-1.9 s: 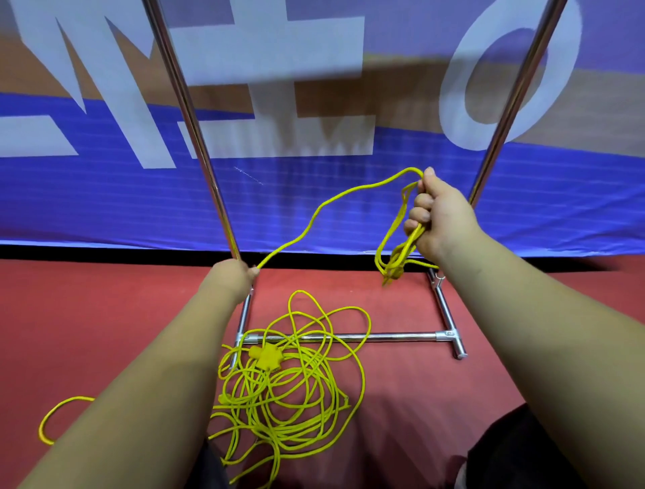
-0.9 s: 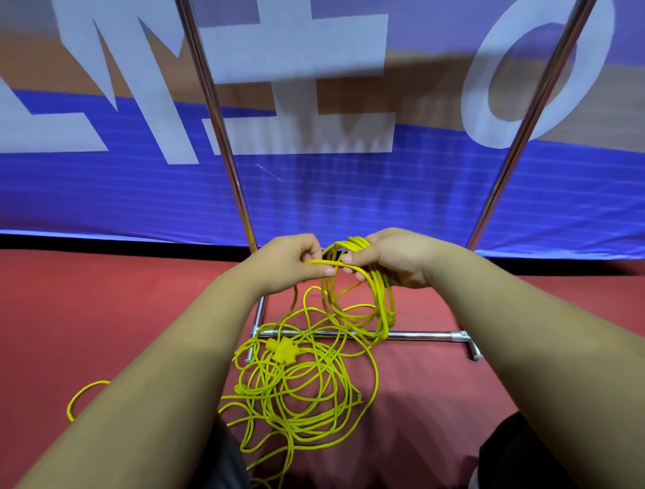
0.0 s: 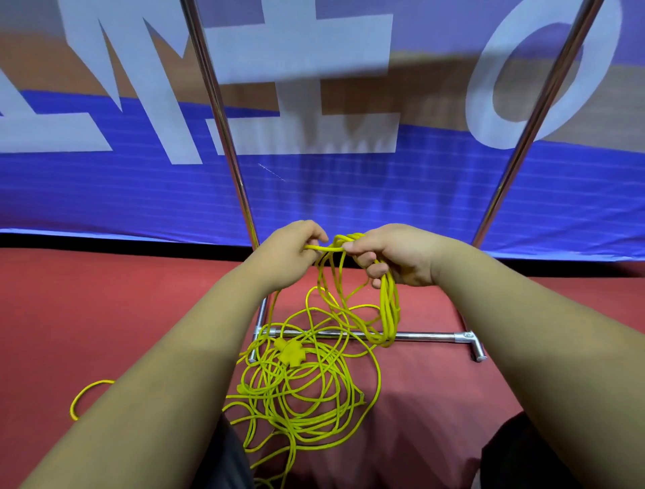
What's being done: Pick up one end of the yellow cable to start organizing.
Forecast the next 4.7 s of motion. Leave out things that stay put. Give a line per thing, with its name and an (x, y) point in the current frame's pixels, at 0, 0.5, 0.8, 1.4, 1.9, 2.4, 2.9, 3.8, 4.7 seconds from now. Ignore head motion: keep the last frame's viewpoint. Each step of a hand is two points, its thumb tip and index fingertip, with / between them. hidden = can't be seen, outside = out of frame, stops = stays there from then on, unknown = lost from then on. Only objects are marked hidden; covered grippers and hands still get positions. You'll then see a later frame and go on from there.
long yellow extension cable: (387, 296) (377, 311) (400, 274) (400, 284) (387, 298) (397, 288) (380, 296) (386, 299) (410, 256)
left hand: (313, 248)/(324, 242) (264, 273)/(257, 278) (282, 258)/(260, 287) (337, 270)/(344, 261) (319, 282)/(305, 283) (290, 237)/(326, 227) (320, 238)/(326, 233) (322, 252)/(325, 246) (270, 279)/(268, 279)
right hand: (344, 247)/(350, 251) (374, 211)/(380, 224) (397, 189)/(396, 203) (369, 232)/(364, 241) (349, 247)/(348, 249) (362, 237)/(357, 248) (346, 250)/(343, 259) (344, 252)/(343, 258) (424, 188)/(424, 191)

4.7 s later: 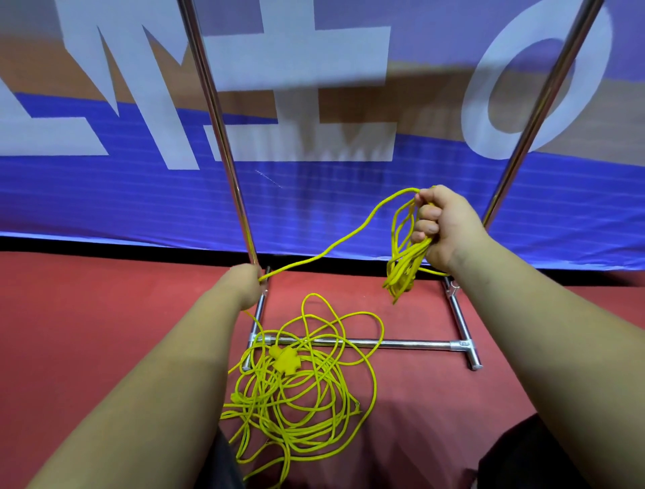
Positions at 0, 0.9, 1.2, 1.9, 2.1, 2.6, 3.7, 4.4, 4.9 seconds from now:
long yellow extension cable: (405, 264) (389, 263) (383, 274) (394, 279) (403, 282) (376, 302) (392, 301) (392, 281) (409, 264)
left hand: (264, 285)/(262, 286) (305, 246)/(323, 247) (286, 261)/(324, 270) (302, 267)/(306, 267) (307, 291)/(309, 287) (314, 257)/(309, 248) (312, 264)/(320, 255) (264, 293)/(257, 294) (256, 268)/(251, 267)
right hand: (419, 196)/(419, 199) (380, 196)/(374, 204) (358, 208)/(354, 215) (375, 206)/(375, 215) (381, 217)/(383, 221) (337, 246)/(339, 257) (343, 235)/(354, 247) (384, 191)/(384, 207) (405, 196)/(394, 200)

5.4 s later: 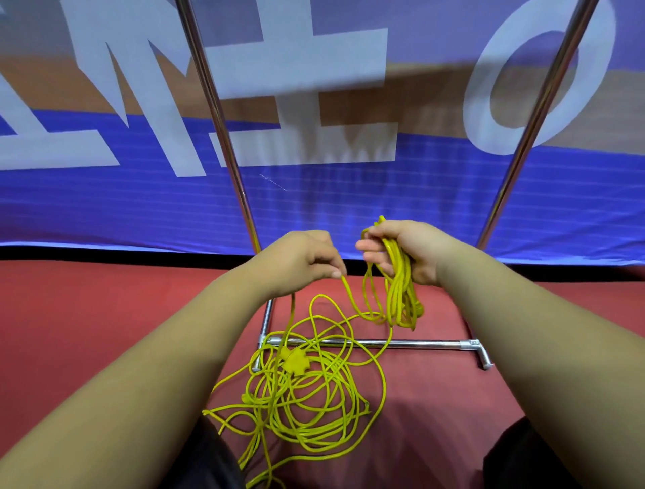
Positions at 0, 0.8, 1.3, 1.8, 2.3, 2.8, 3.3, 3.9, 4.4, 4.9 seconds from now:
long yellow extension cable: (399, 284) (381, 279) (391, 287) (386, 301) (390, 288) (392, 273) (399, 278) (386, 302) (405, 301) (383, 295)
left hand: (337, 275)/(342, 270) (281, 331)/(275, 336) (299, 229)/(314, 216) (299, 244)/(309, 243) (257, 269)/(247, 281) (290, 216)/(286, 220) (334, 275)/(341, 272) (323, 259)/(316, 257) (292, 254)/(290, 260) (313, 249)/(330, 231)
right hand: (368, 232)/(363, 238) (367, 226)/(362, 223) (362, 238)/(354, 247) (337, 244)/(347, 249) (367, 208)/(365, 219) (388, 198)/(384, 208) (373, 225)/(377, 234) (339, 252)/(344, 258) (355, 239)/(360, 253) (336, 243)/(344, 253)

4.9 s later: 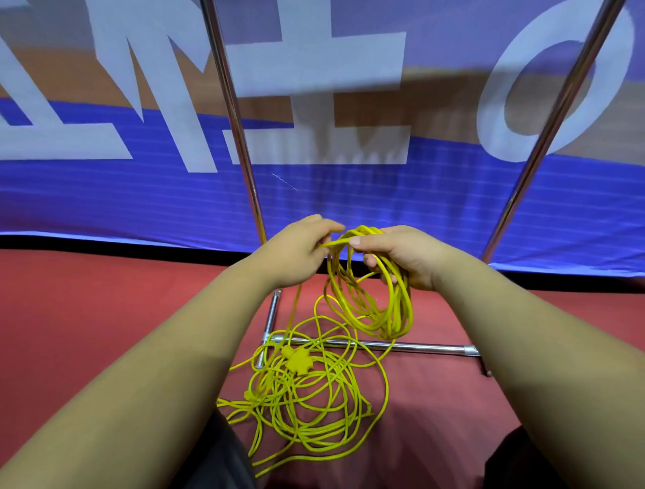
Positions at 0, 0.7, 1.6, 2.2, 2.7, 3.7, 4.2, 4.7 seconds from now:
long yellow extension cable: (393, 296) (400, 305) (388, 292) (396, 288) (394, 295) (410, 253) (414, 263) (403, 288)
left hand: (325, 248)/(342, 231) (292, 237)/(305, 239) (324, 233)/(339, 215) (304, 246)/(293, 255) (312, 219)/(313, 225) (274, 304)/(267, 310) (332, 262)/(317, 268) (334, 246)/(339, 234)
right hand: (349, 243)/(355, 253) (348, 245)/(355, 260) (352, 235)/(359, 240) (368, 223)/(372, 236) (354, 232)/(360, 248) (437, 189)/(448, 194) (407, 206)/(408, 211) (370, 248)/(365, 256)

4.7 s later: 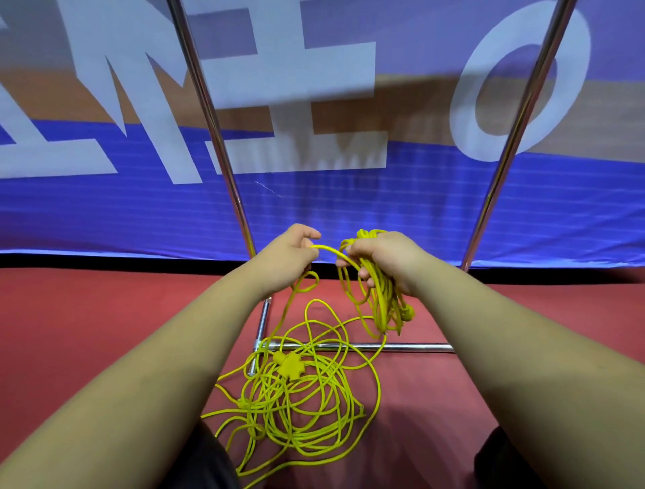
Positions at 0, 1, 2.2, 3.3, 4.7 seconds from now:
long yellow extension cable: (383, 288) (388, 277) (394, 300) (370, 305) (394, 272)
left hand: (315, 250)/(319, 238) (273, 276)/(270, 277) (276, 255)/(276, 266) (320, 256)/(324, 256) (255, 292)/(251, 298)
right hand: (349, 250)/(345, 258) (377, 222)/(377, 224) (365, 245)/(360, 246) (339, 265)/(334, 279) (395, 197)/(396, 213)

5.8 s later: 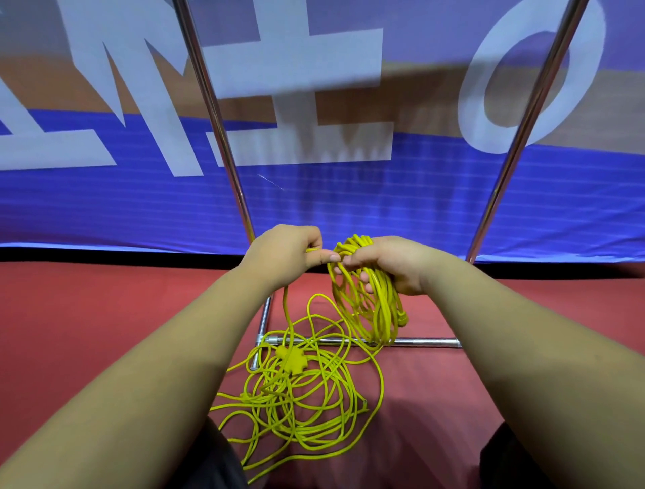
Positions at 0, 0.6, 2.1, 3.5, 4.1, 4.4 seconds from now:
long yellow extension cable: (381, 296) (392, 289) (373, 299) (388, 313) (391, 311) (394, 281)
left hand: (338, 253)/(309, 253) (298, 265)/(282, 263) (327, 257)/(318, 253) (273, 250)/(302, 245) (258, 255)/(266, 262) (243, 276)/(239, 291)
right hand: (344, 263)/(338, 272) (360, 250)/(360, 261) (335, 263)/(338, 269) (342, 268)/(342, 277) (352, 254)/(358, 252) (386, 221)/(386, 224)

